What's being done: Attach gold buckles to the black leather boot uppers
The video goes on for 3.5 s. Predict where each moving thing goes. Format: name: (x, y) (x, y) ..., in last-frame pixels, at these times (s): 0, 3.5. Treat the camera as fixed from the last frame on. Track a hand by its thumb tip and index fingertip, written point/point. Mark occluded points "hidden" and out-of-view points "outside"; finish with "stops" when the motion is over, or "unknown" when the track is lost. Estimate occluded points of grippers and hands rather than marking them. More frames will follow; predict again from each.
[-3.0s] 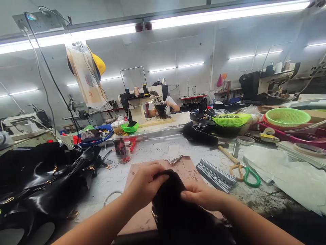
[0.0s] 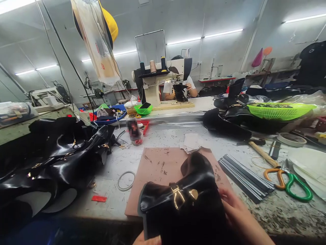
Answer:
black leather boot upper with gold buckle: (181, 201) (179, 183)
right hand: (214, 192)/(213, 194) (204, 200)/(203, 205)

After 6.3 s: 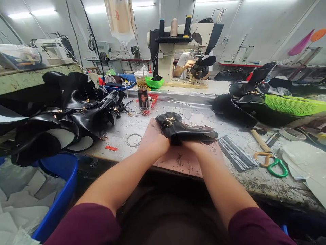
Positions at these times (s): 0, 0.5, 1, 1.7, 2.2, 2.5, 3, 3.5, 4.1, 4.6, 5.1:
black leather boot upper with gold buckle: (181, 131) (180, 131) (179, 130) (179, 134) (178, 135) (176, 140) (180, 137) (165, 135) (169, 133) (172, 134) (172, 133)

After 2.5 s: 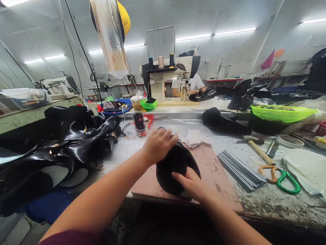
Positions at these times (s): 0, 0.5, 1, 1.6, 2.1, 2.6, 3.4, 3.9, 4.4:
black leather boot upper with gold buckle: (176, 167) (180, 161) (165, 159) (169, 156) (173, 156) (173, 156) (174, 153) (173, 152) (173, 157)
left hand: (168, 148)/(172, 145) (168, 174)/(173, 172) (161, 188)/(161, 180) (166, 179)/(165, 174) (166, 178)/(165, 175) (166, 176)/(164, 174) (189, 217)/(180, 180) (185, 188)/(187, 177) (163, 182)/(163, 182)
right hand: (175, 172)/(173, 171) (181, 157)/(179, 160) (176, 185)/(173, 178) (181, 180)/(181, 179) (183, 172)/(182, 170) (184, 175)/(182, 173) (186, 166)/(190, 170) (187, 159)/(185, 158) (171, 157)/(170, 153)

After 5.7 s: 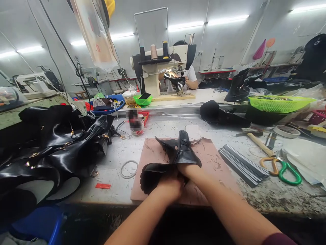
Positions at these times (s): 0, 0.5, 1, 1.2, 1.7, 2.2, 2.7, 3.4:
black leather boot upper with gold buckle: (173, 160) (181, 162) (192, 165) (191, 168) (192, 170) (175, 166) (177, 156) (183, 149)
left hand: (183, 183)/(182, 178) (149, 184)/(143, 174) (187, 212)/(181, 182) (163, 166)/(163, 151) (165, 164)/(168, 159) (181, 199)/(184, 181) (187, 184)/(186, 185) (176, 162)/(180, 159)

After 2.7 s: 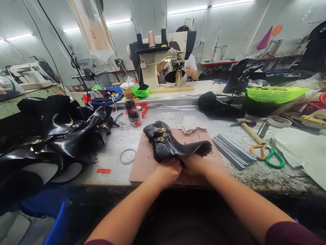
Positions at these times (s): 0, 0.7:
black leather boot upper with gold buckle: (171, 144) (177, 138)
left hand: (179, 168)/(178, 170) (170, 149)/(174, 147)
right hand: (182, 167)/(170, 154) (183, 159)/(173, 146)

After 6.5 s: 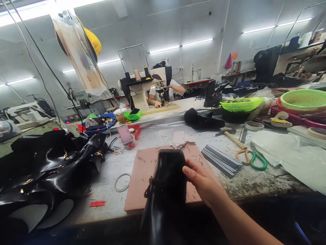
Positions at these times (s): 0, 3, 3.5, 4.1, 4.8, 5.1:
black leather boot upper with gold buckle: (166, 194) hidden (187, 119) stops
black leather boot upper with loose strap: hidden outside (176, 175) (178, 180) (161, 154) (171, 182)

